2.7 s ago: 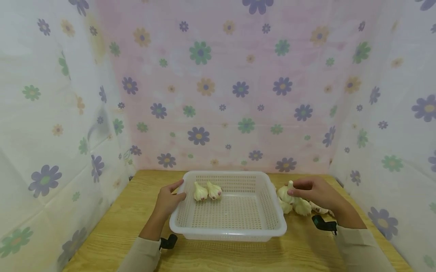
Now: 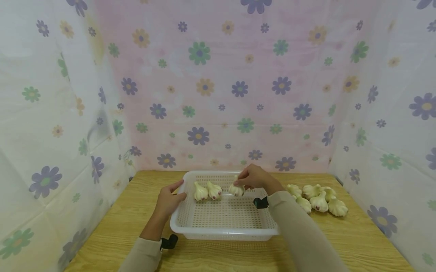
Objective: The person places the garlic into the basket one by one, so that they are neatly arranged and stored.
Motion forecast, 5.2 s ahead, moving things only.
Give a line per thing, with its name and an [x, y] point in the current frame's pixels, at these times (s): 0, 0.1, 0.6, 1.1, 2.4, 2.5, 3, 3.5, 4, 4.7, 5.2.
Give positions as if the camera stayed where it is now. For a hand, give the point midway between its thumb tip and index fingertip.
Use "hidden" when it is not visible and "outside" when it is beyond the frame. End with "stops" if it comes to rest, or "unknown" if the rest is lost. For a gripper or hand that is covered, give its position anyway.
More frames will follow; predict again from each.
white garlic bulb: [236, 190] [236, 191] [234, 194] [232, 195] [227, 192] stops
right hand: [239, 186] [238, 186] [237, 190] [236, 190] [236, 193] [236, 193] [236, 193] [235, 194] [233, 194] [234, 193] [234, 186]

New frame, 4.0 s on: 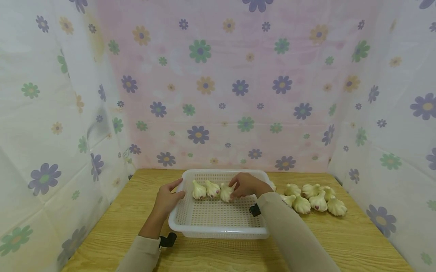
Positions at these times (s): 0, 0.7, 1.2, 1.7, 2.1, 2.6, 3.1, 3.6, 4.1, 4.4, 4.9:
right hand: [233, 193] [233, 192] [234, 185] [240, 176] [249, 174] [269, 177] [292, 180] [318, 179] [338, 182] [343, 187] [343, 193]

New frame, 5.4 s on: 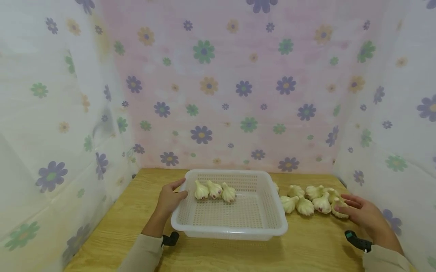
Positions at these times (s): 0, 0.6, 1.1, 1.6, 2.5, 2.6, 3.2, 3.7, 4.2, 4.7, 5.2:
white garlic bulb: [340, 209] [340, 208] [340, 207] [341, 202] [326, 186] [323, 185] [292, 172] [269, 171] [255, 175] [248, 180] [245, 185]
right hand: [345, 201] [342, 203] [344, 204] [347, 199] [334, 184] [331, 182] [300, 169] [274, 169] [259, 172] [251, 179] [248, 182]

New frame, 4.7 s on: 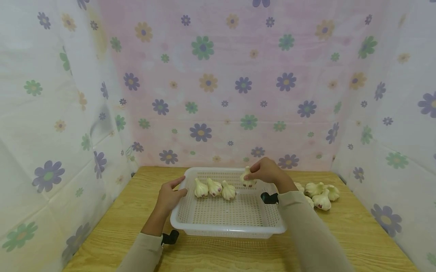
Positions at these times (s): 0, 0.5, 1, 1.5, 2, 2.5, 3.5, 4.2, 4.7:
white garlic bulb: [248, 178] [245, 183] [245, 187] [244, 189] stops
right hand: [251, 177] [248, 180] [247, 183] [246, 185] [246, 186] [246, 187] [245, 183] [247, 177] [255, 177]

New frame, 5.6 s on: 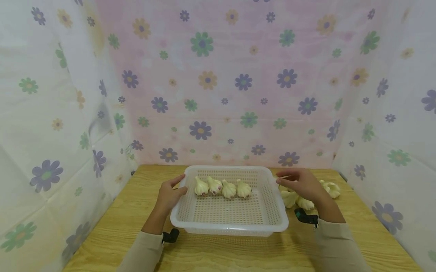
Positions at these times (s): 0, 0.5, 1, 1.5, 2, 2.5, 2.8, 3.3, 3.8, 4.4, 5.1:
white garlic bulb: [322, 199] [322, 199] [322, 199] [322, 199] [323, 200] [323, 199] [323, 199] [325, 197] [324, 193] [317, 185] [305, 178]
right hand: [281, 178] [305, 175] [326, 179] [334, 186] [331, 191] [329, 194] [329, 195] [331, 193] [332, 189] [327, 182] [312, 174]

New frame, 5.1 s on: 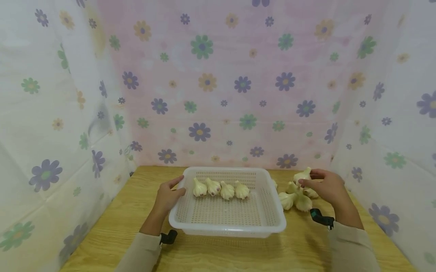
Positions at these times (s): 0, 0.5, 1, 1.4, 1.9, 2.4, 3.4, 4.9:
white garlic bulb: [302, 179] [288, 173] [271, 173] [260, 173] [244, 178] [233, 185] [217, 193] [203, 202]
right hand: [310, 176] [295, 170] [277, 169] [266, 170] [248, 175] [238, 184] [223, 194] [207, 202]

